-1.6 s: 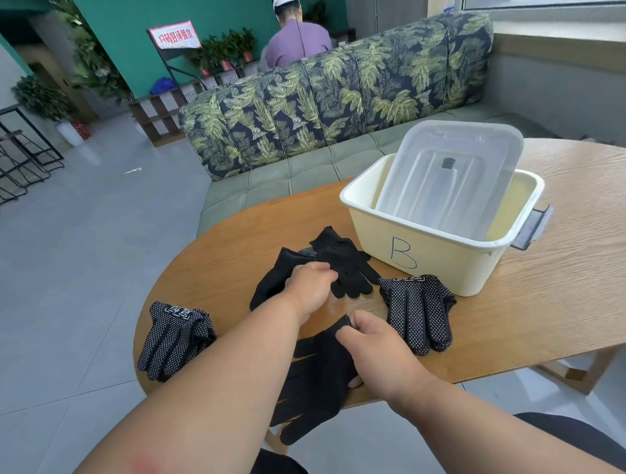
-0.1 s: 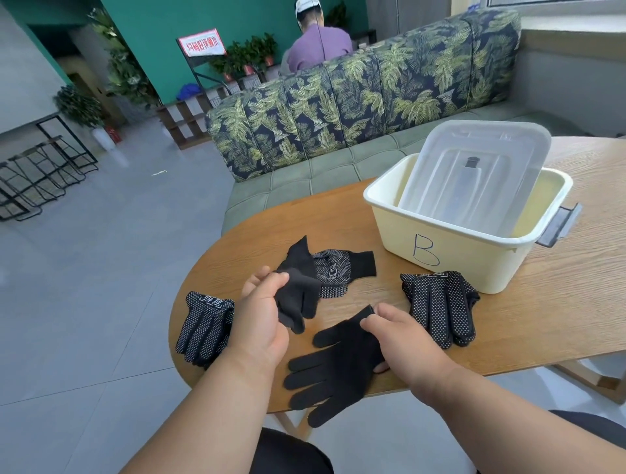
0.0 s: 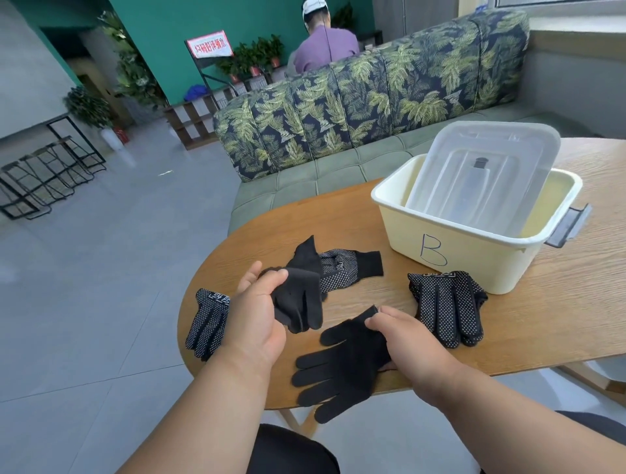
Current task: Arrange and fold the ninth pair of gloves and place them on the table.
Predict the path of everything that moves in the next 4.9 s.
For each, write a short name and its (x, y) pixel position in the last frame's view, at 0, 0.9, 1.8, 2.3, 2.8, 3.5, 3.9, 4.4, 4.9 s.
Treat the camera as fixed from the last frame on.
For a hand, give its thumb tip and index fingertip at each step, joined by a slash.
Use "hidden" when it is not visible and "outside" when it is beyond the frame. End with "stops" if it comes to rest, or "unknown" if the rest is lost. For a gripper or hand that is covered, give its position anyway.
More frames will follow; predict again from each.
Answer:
black dotted work glove: (347, 363) (356, 353) (373, 339) (367, 346) hidden hidden hidden hidden hidden
black dotted work glove: (296, 299) (331, 336) (351, 328) (348, 329) (341, 345) (329, 362) (331, 360) stops
left hand: (283, 273)/(266, 259) (336, 366)/(339, 322) (357, 341)/(362, 322) (362, 353)/(364, 322) (323, 347)/(318, 309) (309, 399)/(299, 350) (316, 406)/(320, 383) (309, 395)/(304, 386) (293, 369)/(286, 336)
right hand: (369, 320)/(362, 330) (360, 331)/(364, 301) (386, 298)/(367, 320) (370, 323)/(368, 318) (361, 312)/(348, 299) (362, 315)/(362, 310) (363, 316)/(362, 312) (370, 316)/(370, 317) (364, 323)/(366, 310)

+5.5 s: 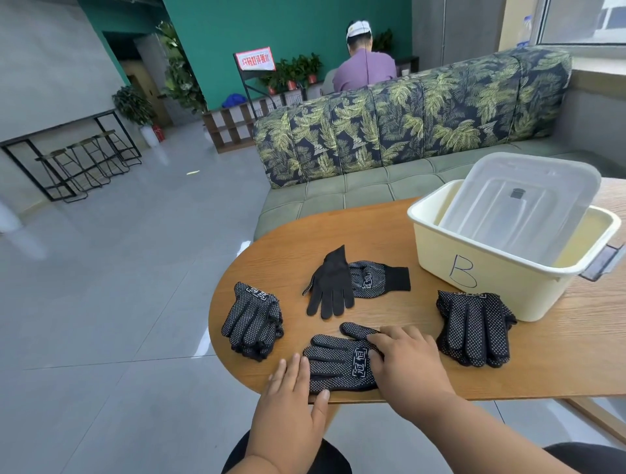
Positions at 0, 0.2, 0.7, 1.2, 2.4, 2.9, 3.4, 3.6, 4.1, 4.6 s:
black dotted work glove: (350, 361) (350, 361) (350, 361) (350, 361) (354, 363) (369, 365) (363, 364) (365, 363) (364, 361) (346, 363)
left hand: (323, 380)/(303, 345) (323, 375)/(303, 342) (343, 372)/(325, 336) (344, 350)/(326, 324) (360, 327)/(353, 312) (375, 353)/(378, 348) (351, 337)/(364, 335) (356, 342)/(364, 326) (366, 357)/(362, 324) (321, 378)/(309, 381)
right hand: (371, 350)/(368, 342) (369, 347)/(364, 332) (370, 347)/(358, 327) (367, 352)/(358, 326) (372, 352)/(373, 334) (392, 336)/(373, 332) (373, 342)/(378, 337) (375, 342)/(382, 333) (373, 350)/(372, 343) (344, 373)/(374, 345)

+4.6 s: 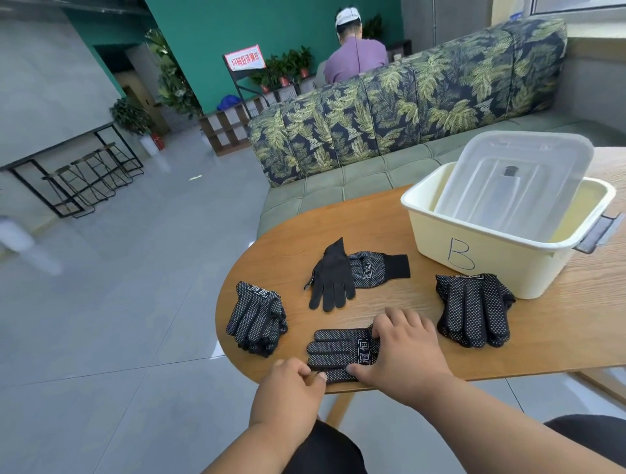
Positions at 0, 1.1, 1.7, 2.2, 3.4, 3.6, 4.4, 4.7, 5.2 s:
black dotted work glove: (349, 353) (352, 353) (352, 353) (355, 350) (359, 341) (360, 344) (364, 343) (363, 343) (363, 347)
left hand: (325, 369)/(314, 373) (326, 384)/(318, 369) (331, 398)/(329, 364) (331, 363)/(339, 359) (380, 382)/(372, 341) (396, 390)/(377, 348) (373, 359)/(371, 358) (370, 358)/(371, 355) (365, 374)/(370, 356)
right hand: (346, 363)/(376, 333) (354, 361)/(374, 336) (356, 358)/(375, 334) (356, 360)/(374, 333) (376, 333)/(384, 302) (385, 335)/(381, 311) (378, 328)/(367, 315) (393, 336)/(363, 322) (382, 358)/(365, 341)

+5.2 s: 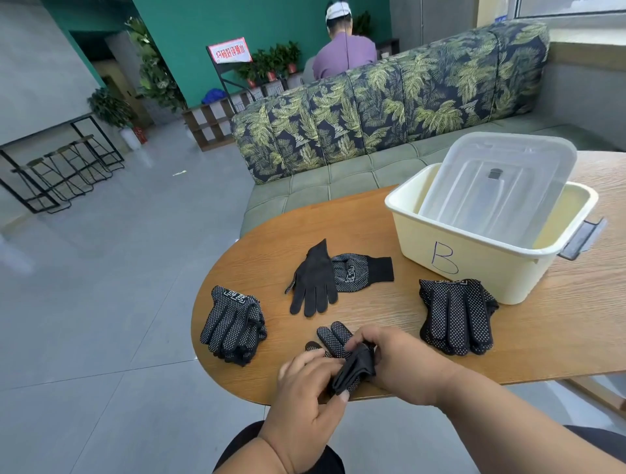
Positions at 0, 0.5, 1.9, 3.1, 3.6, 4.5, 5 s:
black dotted work glove: (354, 369) (350, 374) (349, 376) (349, 373) (339, 355) (331, 339) (363, 333)
black dotted work glove: (343, 357) (340, 362) (342, 362) (342, 360) (340, 359) (334, 350) (362, 330)
left hand: (345, 385)/(351, 365) (304, 347)/(305, 344) (311, 340)/(312, 343) (320, 383)/(339, 354) (324, 347)/(326, 345) (329, 357)/(328, 341) (324, 330)/(338, 331)
right hand: (363, 368)/(346, 350) (369, 374)/(353, 366) (364, 380)/(343, 368) (360, 372)/(345, 367) (347, 335)/(346, 318) (345, 363)/(337, 329) (367, 324)/(370, 324)

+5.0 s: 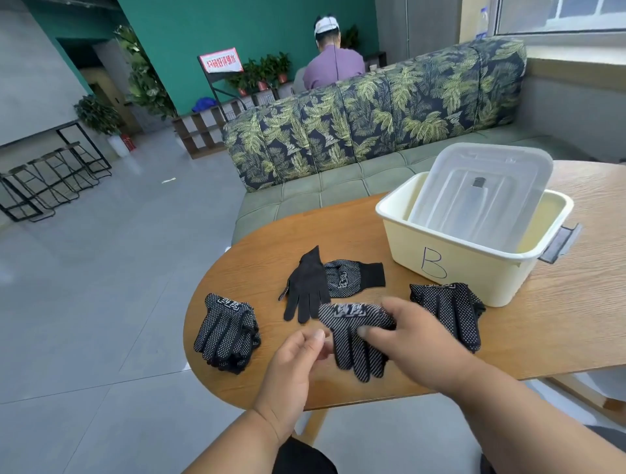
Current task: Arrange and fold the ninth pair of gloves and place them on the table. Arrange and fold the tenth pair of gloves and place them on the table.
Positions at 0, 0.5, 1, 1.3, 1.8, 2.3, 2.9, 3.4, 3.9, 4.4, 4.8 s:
black dotted work glove: (356, 334) (439, 310) (440, 312) (433, 316) hidden hidden hidden hidden hidden hidden hidden
black dotted work glove: (307, 284) (307, 284) (307, 284) (307, 284) (307, 284) (307, 284) (307, 284) (307, 284) (305, 292) (315, 338) (312, 332)
black dotted work glove: (350, 277) (350, 277) (350, 277) (350, 277) (350, 277) (350, 277) (350, 277) (350, 277) (350, 277) (355, 317) (356, 317)
stack of folded dotted gloves: (450, 311) (450, 311) (450, 311) (434, 320) (368, 321) (362, 331) (400, 315) (430, 308) (441, 311) stops
left hand: (318, 335)/(332, 336) (326, 357)/(330, 356) (327, 364)/(332, 367) (327, 365)/(332, 367) (351, 368)/(316, 302) (358, 360)/(341, 301) (361, 333)/(336, 307) (343, 327)/(330, 301) (326, 330)/(317, 308) (322, 359)/(307, 369) (330, 360)/(324, 336)
right hand: (361, 328)/(364, 328) (447, 292)/(447, 302) (446, 295)/(468, 323) (433, 300)/(455, 318) (379, 354)/(383, 292) (376, 355)/(365, 298) (400, 305)/(406, 290) (430, 296)/(459, 281) (410, 309)/(393, 281) (365, 343)/(353, 331) (361, 349)/(350, 327)

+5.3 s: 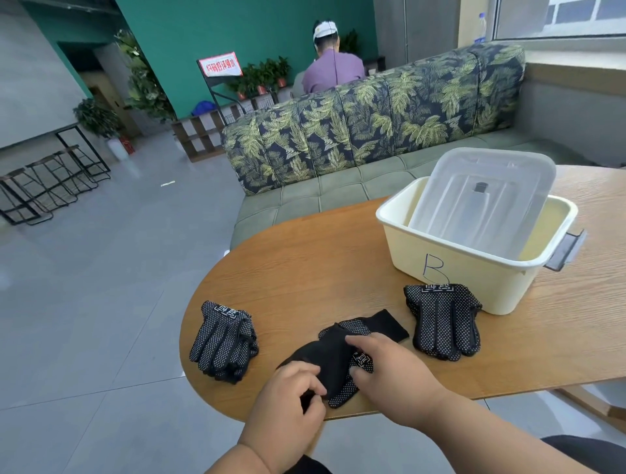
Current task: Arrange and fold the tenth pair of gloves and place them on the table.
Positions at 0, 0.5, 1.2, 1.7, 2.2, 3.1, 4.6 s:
black dotted work glove: (322, 359) (326, 377) (330, 360) (322, 360) (291, 358) (322, 369) hidden
black dotted work glove: (362, 342) (360, 338) (352, 302) (241, 304) (173, 323) (258, 342) (332, 364)
left hand: (318, 398)/(326, 397) (330, 326)/(334, 321) (328, 282)/(328, 290) (202, 267)/(222, 257) (156, 267)/(193, 260) (255, 298)/(256, 302) (294, 353)/(294, 363)
right hand: (352, 362)/(344, 328) (355, 355)/(354, 356) (359, 351)/(352, 346) (337, 350)/(330, 345) (346, 341)/(331, 327) (332, 353)/(336, 323) (373, 350)/(360, 338)

